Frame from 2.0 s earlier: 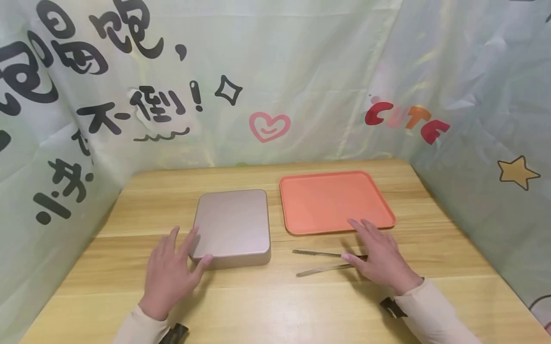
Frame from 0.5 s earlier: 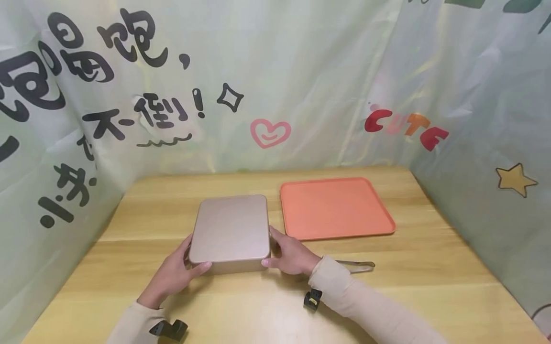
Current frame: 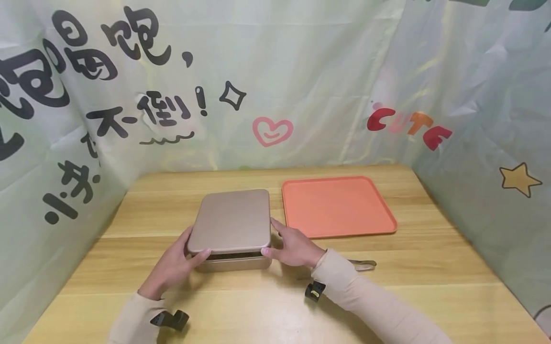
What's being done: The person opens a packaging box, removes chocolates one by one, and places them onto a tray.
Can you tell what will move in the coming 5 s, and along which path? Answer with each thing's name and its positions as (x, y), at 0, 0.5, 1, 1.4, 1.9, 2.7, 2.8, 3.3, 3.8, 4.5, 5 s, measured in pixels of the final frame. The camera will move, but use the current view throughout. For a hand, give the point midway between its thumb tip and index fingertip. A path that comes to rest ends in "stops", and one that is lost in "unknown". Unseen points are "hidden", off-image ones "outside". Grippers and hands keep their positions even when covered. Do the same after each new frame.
square metal tin lid: (232, 221) (231, 209) (232, 193) (235, 178) (239, 174) (242, 176) (243, 183) stops
left hand: (206, 236) (206, 220) (206, 200) (210, 183) (214, 172) (216, 172) (214, 173) (208, 179) (200, 182) (202, 210) (207, 231)
right hand: (271, 234) (271, 215) (272, 190) (273, 173) (273, 164) (275, 169) (277, 169) (288, 175) (302, 182) (317, 202) (323, 235)

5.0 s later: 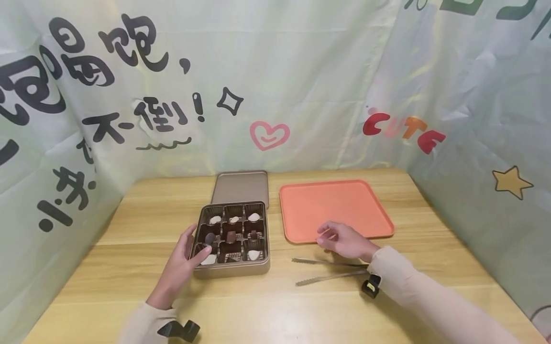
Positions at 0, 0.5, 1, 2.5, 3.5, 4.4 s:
metal tongs: (332, 270) (327, 271) (325, 266) (308, 231) (279, 218) (255, 210)
left hand: (205, 236) (204, 247) (205, 250) (200, 251) (201, 252) (207, 256)
right hand: (322, 238) (330, 277) (330, 275) (316, 237) (292, 223) (264, 213)

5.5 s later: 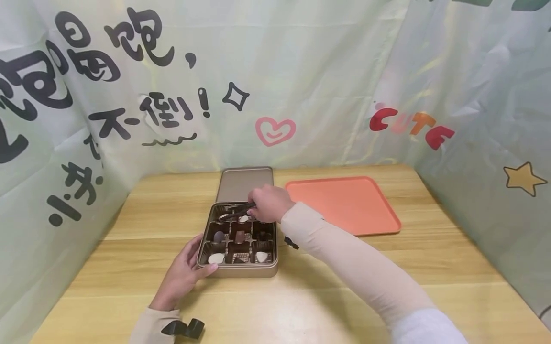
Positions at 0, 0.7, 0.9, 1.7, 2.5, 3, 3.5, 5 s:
metal tongs: (244, 209) (234, 211) (233, 213) (234, 213) (234, 210) (234, 209) (233, 206) (277, 187)
white chocolate: (224, 217) (224, 217) (224, 217) (222, 217) (221, 213) (219, 211) (218, 209) (257, 189)
right hand: (253, 211) (245, 209) (243, 211) (246, 211) (246, 210) (244, 209) (244, 207) (287, 192)

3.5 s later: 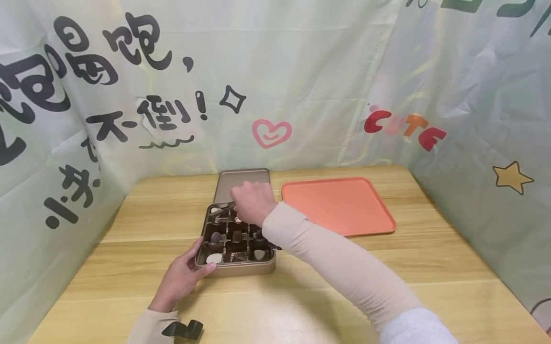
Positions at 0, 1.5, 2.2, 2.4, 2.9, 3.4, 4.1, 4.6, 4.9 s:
metal tongs: (231, 207) (274, 188) (294, 187) (301, 187) (309, 188) (313, 189) (311, 188) (305, 189) (300, 190)
white chocolate: (215, 210) (254, 190) (275, 189) (281, 189) (289, 189) (294, 190) (293, 198) stops
right hand: (242, 208) (284, 193) (304, 192) (308, 194) (317, 194) (321, 196) (321, 196) (313, 196) (308, 196)

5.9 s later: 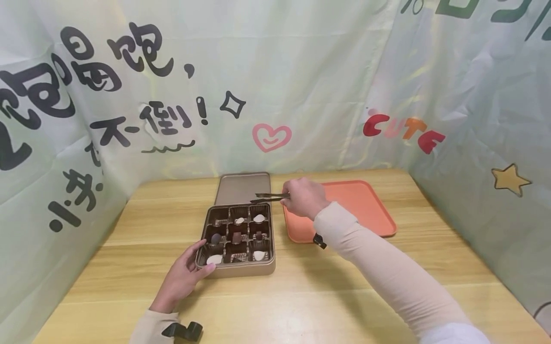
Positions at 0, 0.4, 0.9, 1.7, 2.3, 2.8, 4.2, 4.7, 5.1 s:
metal tongs: (280, 197) (273, 201) (264, 206) (252, 210) (244, 216) (244, 214) (256, 202) (264, 196) (277, 191)
white chocolate: (239, 221) (239, 221) (239, 221) (239, 221) (239, 221) (238, 218) (241, 208) (249, 200) (259, 196)
right hand: (287, 203) (279, 208) (272, 212) (264, 211) (254, 204) (256, 208) (271, 202) (279, 197) (287, 196)

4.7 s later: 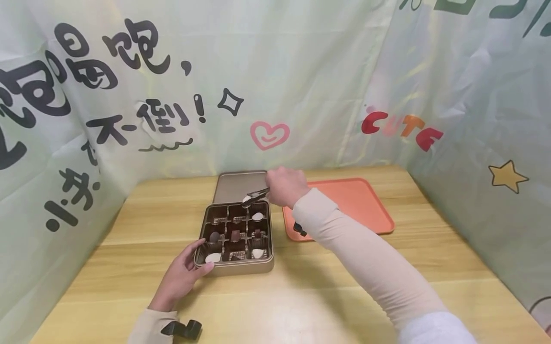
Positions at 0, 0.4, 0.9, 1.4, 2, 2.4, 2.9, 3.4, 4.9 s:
metal tongs: (263, 194) (275, 189) (289, 187) (301, 188) (313, 188) (322, 187) (326, 188) (320, 186) (291, 195)
white chocolate: (247, 199) (258, 195) (272, 192) (283, 192) (295, 191) (304, 191) (307, 191) (304, 197) hidden
right hand: (277, 195) (286, 194) (300, 191) (312, 192) (324, 192) (332, 193) (338, 194) (331, 193) (299, 200)

